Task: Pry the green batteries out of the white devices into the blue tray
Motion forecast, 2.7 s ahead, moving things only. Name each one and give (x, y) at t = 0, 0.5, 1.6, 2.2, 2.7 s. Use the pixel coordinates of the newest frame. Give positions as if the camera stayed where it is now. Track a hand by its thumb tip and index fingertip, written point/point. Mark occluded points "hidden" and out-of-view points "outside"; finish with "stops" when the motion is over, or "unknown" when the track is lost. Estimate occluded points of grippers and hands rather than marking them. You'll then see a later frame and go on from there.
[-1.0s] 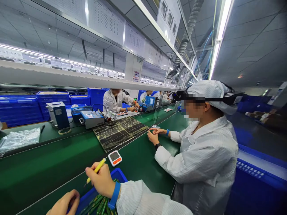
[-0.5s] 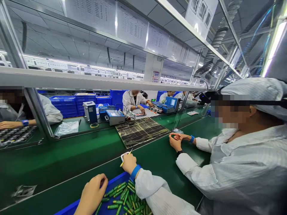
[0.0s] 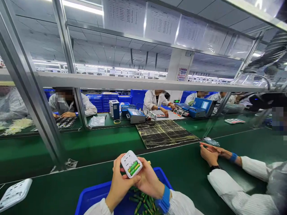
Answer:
white device with orange-trimmed screen: (131, 164) (132, 168) (130, 169) stops
yellow-handled pry tool: (148, 163) (160, 163) (157, 165) (153, 164) (148, 166)
left hand: (136, 175)/(126, 155) (133, 179)/(131, 159) (132, 179)/(128, 161) (132, 178)/(128, 162) (130, 177)/(129, 162)
right hand: (137, 157)/(126, 164) (151, 152)/(151, 162) (148, 157)/(150, 168) (146, 158)/(149, 166) (144, 159)/(148, 167)

